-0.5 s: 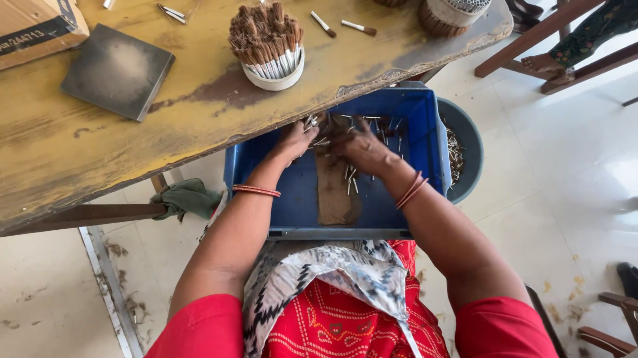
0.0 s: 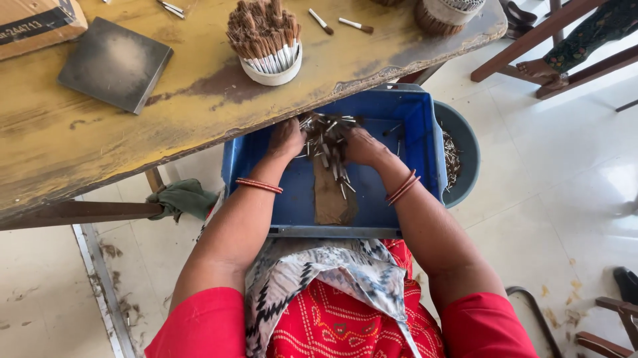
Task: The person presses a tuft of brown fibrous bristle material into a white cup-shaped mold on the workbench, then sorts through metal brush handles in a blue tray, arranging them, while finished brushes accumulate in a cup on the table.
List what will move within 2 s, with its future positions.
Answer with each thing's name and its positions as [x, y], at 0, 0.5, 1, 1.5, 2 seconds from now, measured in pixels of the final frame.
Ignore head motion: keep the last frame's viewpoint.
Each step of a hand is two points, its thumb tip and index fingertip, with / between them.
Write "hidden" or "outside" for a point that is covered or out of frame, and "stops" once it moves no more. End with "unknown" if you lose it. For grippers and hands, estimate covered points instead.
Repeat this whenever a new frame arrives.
bunch of small metal-ferruled brown brushes: [325, 137] [319, 143] [321, 151] [322, 133] [326, 141]
left hand: [306, 133]/[295, 120] [322, 166]/[310, 129] [306, 149]/[310, 143] [322, 130]/[325, 127] [328, 133]/[330, 127]
right hand: [350, 146]/[347, 140] [326, 160]/[312, 120] [328, 153]/[327, 141] [327, 137]/[329, 128] [336, 133]/[333, 122]

